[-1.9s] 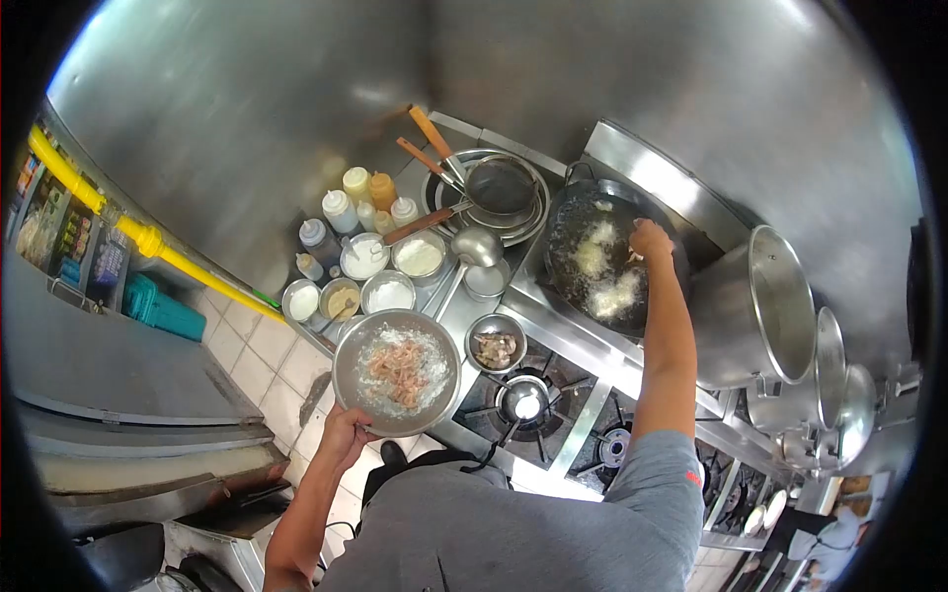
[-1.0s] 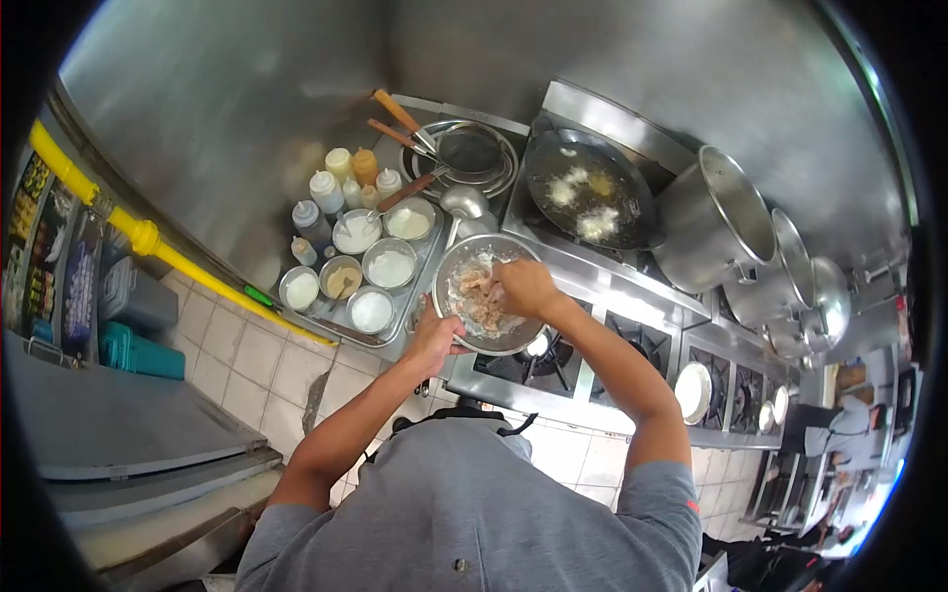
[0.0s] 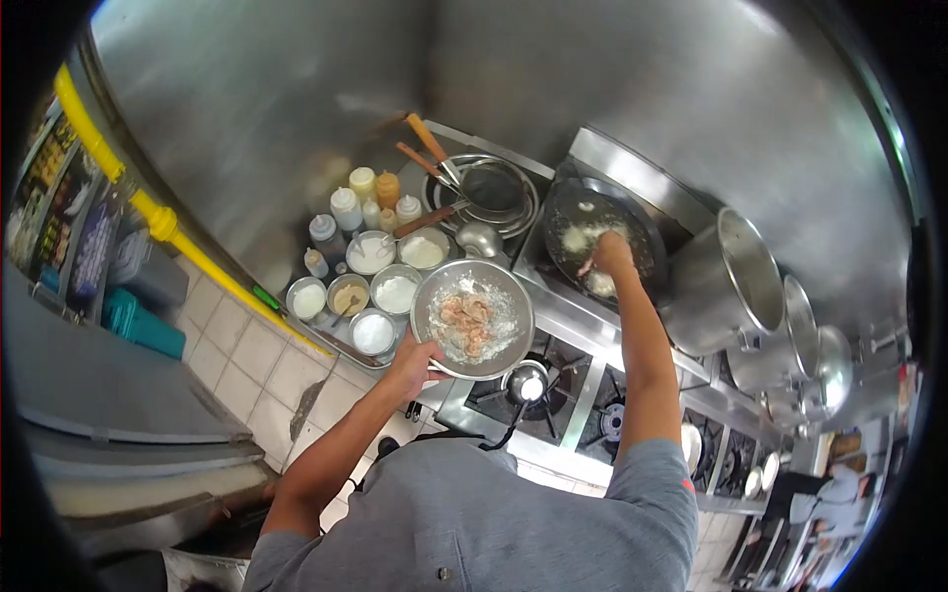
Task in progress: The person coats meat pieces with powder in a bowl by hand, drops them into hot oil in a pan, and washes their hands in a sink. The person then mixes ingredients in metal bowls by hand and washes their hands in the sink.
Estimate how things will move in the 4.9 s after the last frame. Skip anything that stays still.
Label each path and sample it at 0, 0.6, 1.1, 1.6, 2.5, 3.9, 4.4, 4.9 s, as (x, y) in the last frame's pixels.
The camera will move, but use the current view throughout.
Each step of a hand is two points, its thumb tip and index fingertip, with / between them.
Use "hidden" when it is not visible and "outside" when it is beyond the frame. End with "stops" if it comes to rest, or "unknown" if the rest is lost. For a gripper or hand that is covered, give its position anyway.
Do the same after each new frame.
floured metal mixing bowl: (472, 320) (487, 319) (502, 335) (508, 350) (572, 329) (528, 319) (518, 339) (510, 343)
left hand: (439, 356)/(433, 319) (456, 353)/(447, 314) (468, 366)/(465, 328) (467, 373)/(477, 364) (534, 346)/(539, 329) (495, 350)/(494, 315) (487, 366)/(486, 335) (484, 371)/(476, 339)
right hand: (596, 253)/(600, 245) (527, 286)/(523, 274) (504, 335)/(504, 321) (520, 355)/(525, 352) (599, 309)/(592, 295) (541, 315)/(542, 301) (525, 348)/(522, 321) (519, 369)/(508, 351)

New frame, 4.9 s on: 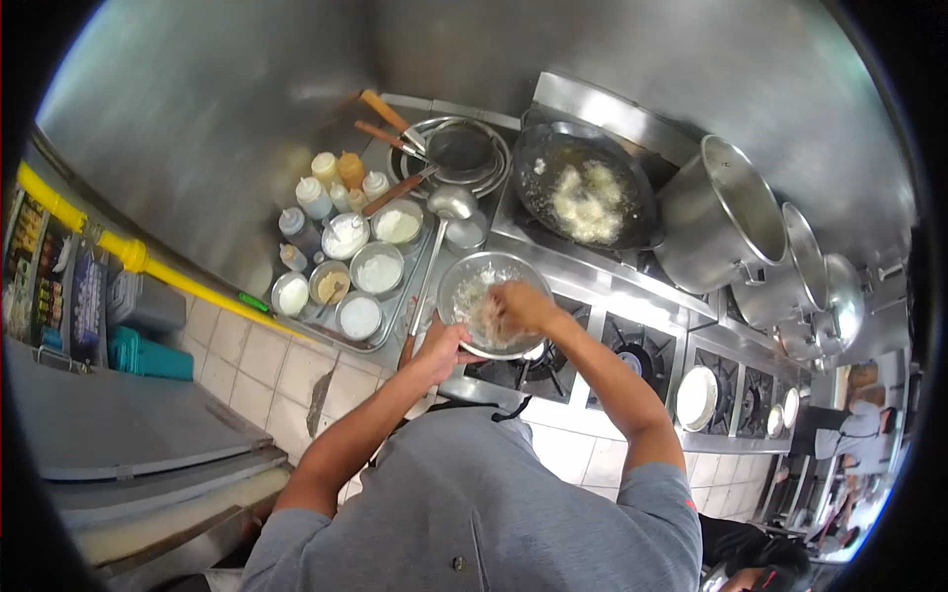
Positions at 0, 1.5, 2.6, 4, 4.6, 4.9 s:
floured metal mixing bowl: (493, 305) (507, 265) (471, 270) (479, 285) (493, 277) (498, 266)
handful of floured meat: (493, 311) (514, 228) (544, 170) hidden hidden hidden
handful of floured meat: hidden hidden hidden hidden (495, 260) (515, 228)
left hand: (469, 339)/(459, 306) (475, 298)/(470, 265) (440, 310)/(432, 281) (455, 326)/(444, 288) (466, 314)/(457, 278) (470, 302)/(457, 264)
right hand: (506, 331)/(493, 314) (520, 228)/(519, 203) (549, 159)/(550, 158) (502, 293)/(497, 280) (503, 261)/(496, 241) (517, 233)/(512, 206)

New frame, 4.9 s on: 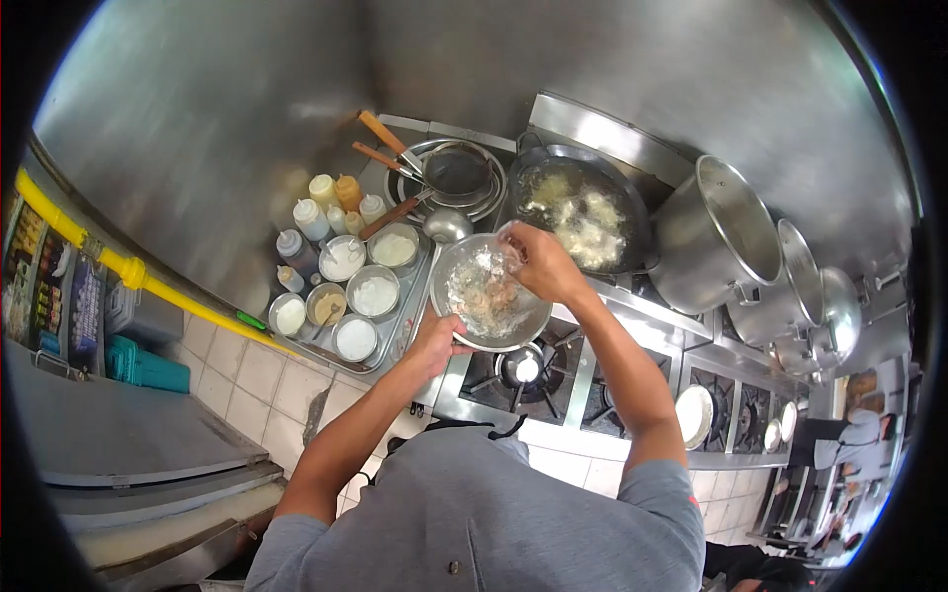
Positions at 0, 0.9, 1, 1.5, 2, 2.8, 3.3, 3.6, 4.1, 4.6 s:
floured metal mixing bowl: (492, 293) (488, 282) (481, 286) (447, 300) (451, 305) (480, 299) (491, 315) (478, 322) (452, 347) (470, 458)
handful of floured meat: (508, 258) (567, 132) (573, 129) (579, 177) (592, 181) hidden hidden hidden hidden hidden
handful of floured meat: hidden hidden hidden hidden hidden hidden (512, 283) (553, 215) hidden hidden
left hand: (464, 329)/(451, 291) (459, 318)/(449, 283) (449, 322)/(441, 289) (422, 341)/(410, 314) (425, 347)/(410, 319) (456, 339)/(444, 303) (465, 348)/(455, 315) (450, 361)/(440, 324) (424, 391)/(421, 359) (438, 460)/(448, 443)
right hand: (510, 263)/(506, 236) (573, 111)/(573, 93) (572, 122)/(574, 106) (577, 156)/(582, 151) (593, 161)/(594, 160) (482, 322)/(474, 299) (523, 284)/(523, 270) (552, 211)/(557, 207) (581, 210)/(583, 192) (529, 577)/(535, 577)

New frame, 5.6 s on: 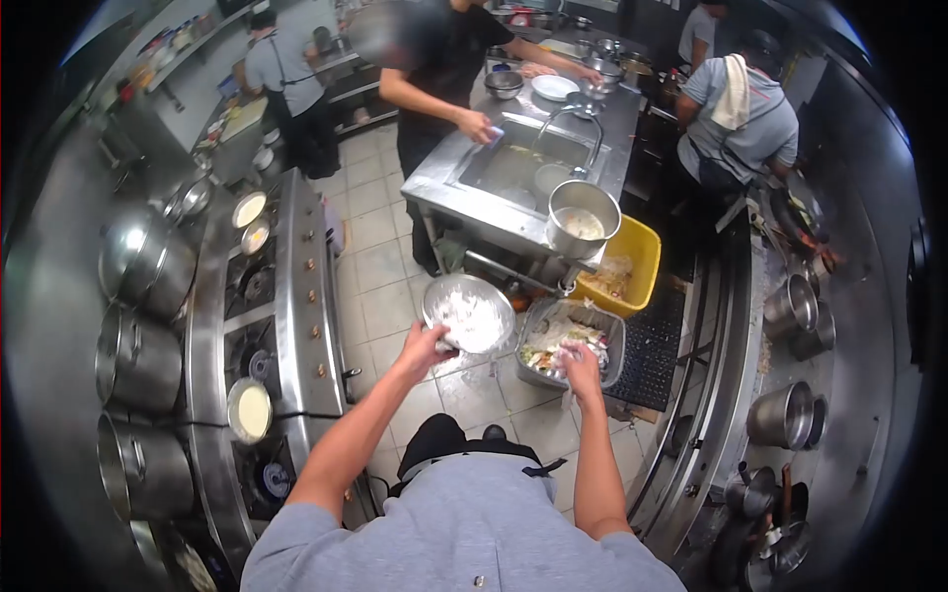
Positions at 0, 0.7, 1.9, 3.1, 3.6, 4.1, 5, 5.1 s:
floured metal mixing bowl: (468, 314) (530, 196) (506, 196) (506, 196) (506, 196) hidden hidden hidden
left hand: (447, 328)/(438, 321) (504, 167)/(494, 173) (530, 136)/(538, 142) (504, 153)/(502, 166) (433, 171)/(435, 171) (315, 199)/(301, 197) (281, 309)/(286, 318) (268, 287)/(272, 295)
right hand: (562, 353)/(562, 344) (534, 145)/(537, 141) (541, 153)/(537, 153) (528, 162)/(528, 165) (493, 168)/(490, 170) (301, 188)/(304, 200) (204, 174)/(206, 175) (187, 183)/(189, 184)

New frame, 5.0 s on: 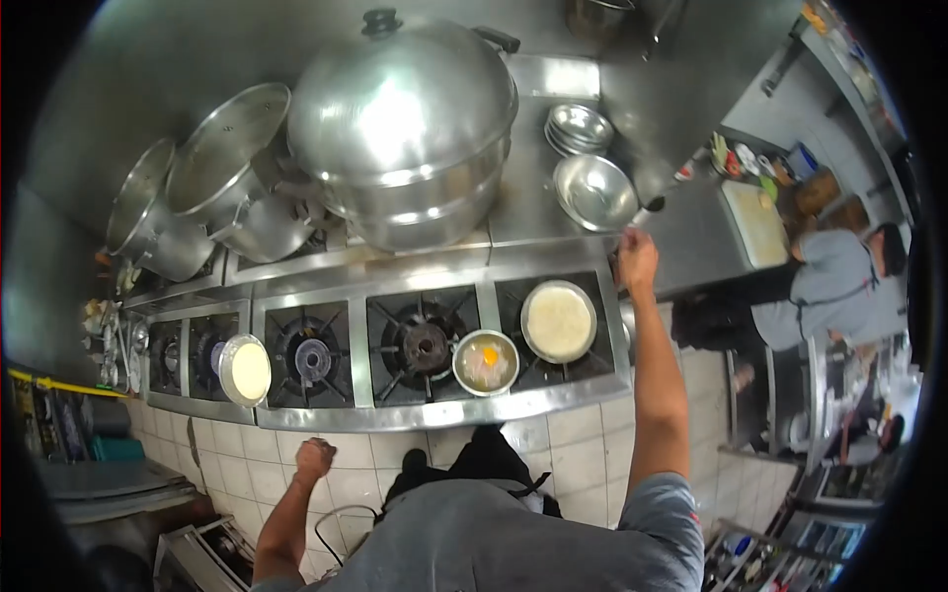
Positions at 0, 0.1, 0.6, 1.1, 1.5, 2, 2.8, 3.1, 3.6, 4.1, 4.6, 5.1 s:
small empty steel bowl: (584, 126) (584, 126) (571, 127) (570, 127) (570, 127) (575, 115) (526, 257) (414, 378) (377, 488) (365, 530) (288, 529) (180, 434)
metal bowl of pale crumbs: (558, 321) (558, 321) (558, 321) (558, 321) (558, 321) (558, 321) (558, 321) (558, 321) (558, 321) (575, 285) (387, 344) (239, 392)
left hand: (335, 449)/(328, 451) (354, 442)/(345, 446) (354, 514)/(352, 523) (386, 542)/(381, 550) (406, 571)/(402, 581) (380, 544)/(388, 552) (423, 382)/(425, 372) (408, 408)/(405, 403) (377, 506)/(370, 513) (365, 545)/(375, 546) (286, 542)/(299, 542) (177, 448)/(185, 449)
right hand: (627, 235)/(627, 237) (609, 190)/(611, 189) (567, 131)/(572, 132) (570, 131)/(572, 126) (572, 131)/(570, 125) (580, 98)/(585, 95) (534, 293)/(530, 284) (457, 413)/(444, 406) (581, 330)/(584, 334) (602, 310)/(597, 318) (429, 365)/(431, 370) (260, 405)/(268, 408)

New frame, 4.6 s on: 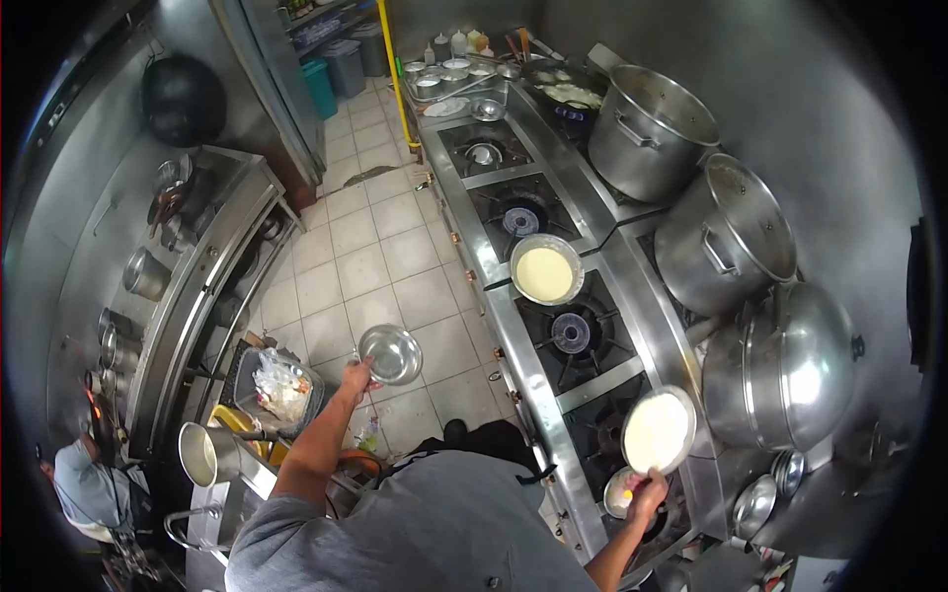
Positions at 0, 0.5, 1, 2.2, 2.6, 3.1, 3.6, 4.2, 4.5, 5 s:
small empty steel bowl: (390, 354) (451, 200) (501, 164) (521, 160) stops
metal bowl of pale crumbs: (659, 431) (565, 298) (515, 198) (484, 133) (484, 131) (470, 132) (436, 168) (439, 155) (447, 144) (443, 133)
left hand: (372, 354)/(370, 362) (433, 198)/(429, 207) (488, 157)/(485, 164) (416, 116)/(418, 119) (457, 122)/(454, 128) (454, 129)/(448, 133) (427, 129)/(429, 141) (434, 124)/(433, 135) (444, 111)/(443, 126) (439, 121)/(440, 128)
right hand: (655, 470)/(646, 470) (573, 329)/(565, 334) (520, 217)/(514, 223) (467, 145)/(460, 151) (387, 265)/(387, 268) (417, 167)/(420, 174) (411, 177)/(413, 182) (420, 167)/(422, 174) (429, 153)/(430, 161) (434, 143)/(432, 154)

